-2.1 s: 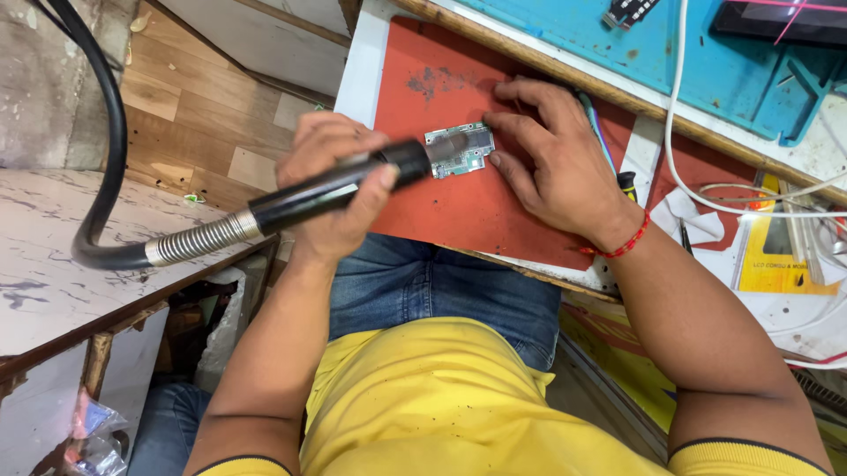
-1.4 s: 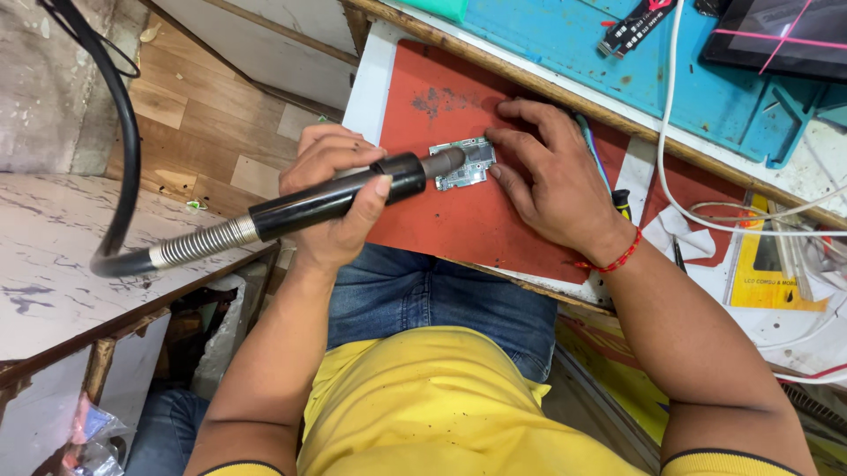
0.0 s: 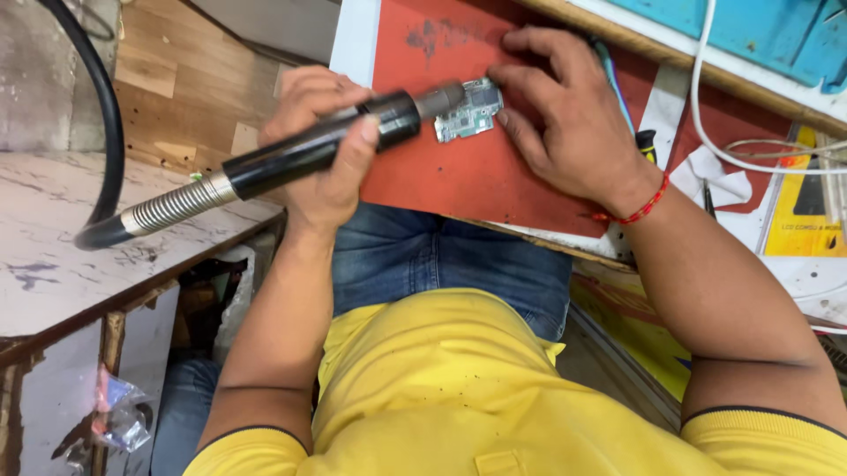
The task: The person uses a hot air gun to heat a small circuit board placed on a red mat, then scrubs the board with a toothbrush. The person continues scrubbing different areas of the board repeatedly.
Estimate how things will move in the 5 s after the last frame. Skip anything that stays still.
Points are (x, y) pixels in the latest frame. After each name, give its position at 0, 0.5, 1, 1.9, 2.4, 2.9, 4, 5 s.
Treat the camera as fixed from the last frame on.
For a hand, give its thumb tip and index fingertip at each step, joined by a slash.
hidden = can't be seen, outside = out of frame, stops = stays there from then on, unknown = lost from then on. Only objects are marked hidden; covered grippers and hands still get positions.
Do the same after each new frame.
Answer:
black hot air gun: (302, 153) (309, 151) (317, 158) (318, 161) (313, 148) (321, 152) (314, 157) (310, 157)
small green circuit board: (468, 110) (467, 101) (467, 95) (468, 97) (470, 102) (468, 102) (466, 91) (469, 100)
left hand: (374, 118)/(360, 97) (387, 132)/(374, 106) (396, 139)/(382, 111) (397, 139)/(382, 111) (385, 115)/(369, 96) (403, 125)/(382, 99) (393, 143)/(380, 115) (388, 123)/(368, 101)

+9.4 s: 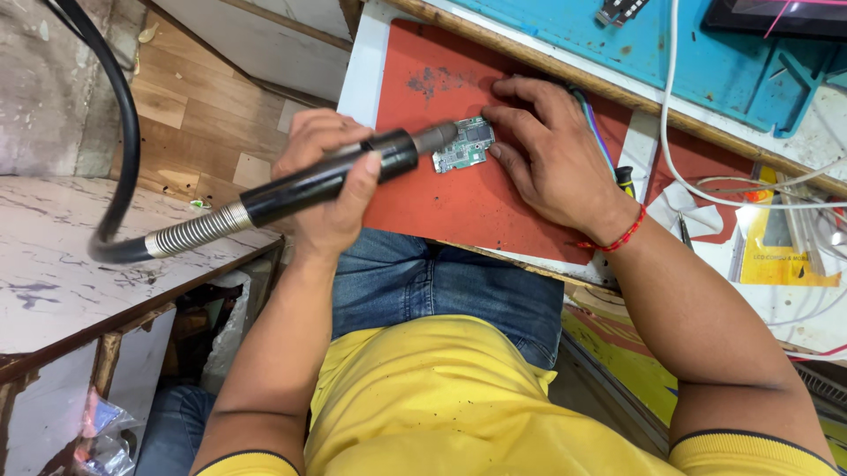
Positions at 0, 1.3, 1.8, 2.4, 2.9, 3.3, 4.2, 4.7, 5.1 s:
left hand: (379, 156)/(364, 139) (389, 171)/(377, 152) (378, 160)/(366, 140) (394, 173)/(381, 149) (388, 159)/(368, 143) (390, 168)/(378, 145) (389, 167)/(376, 149) (380, 164)/(370, 152) (384, 170)/(374, 149)

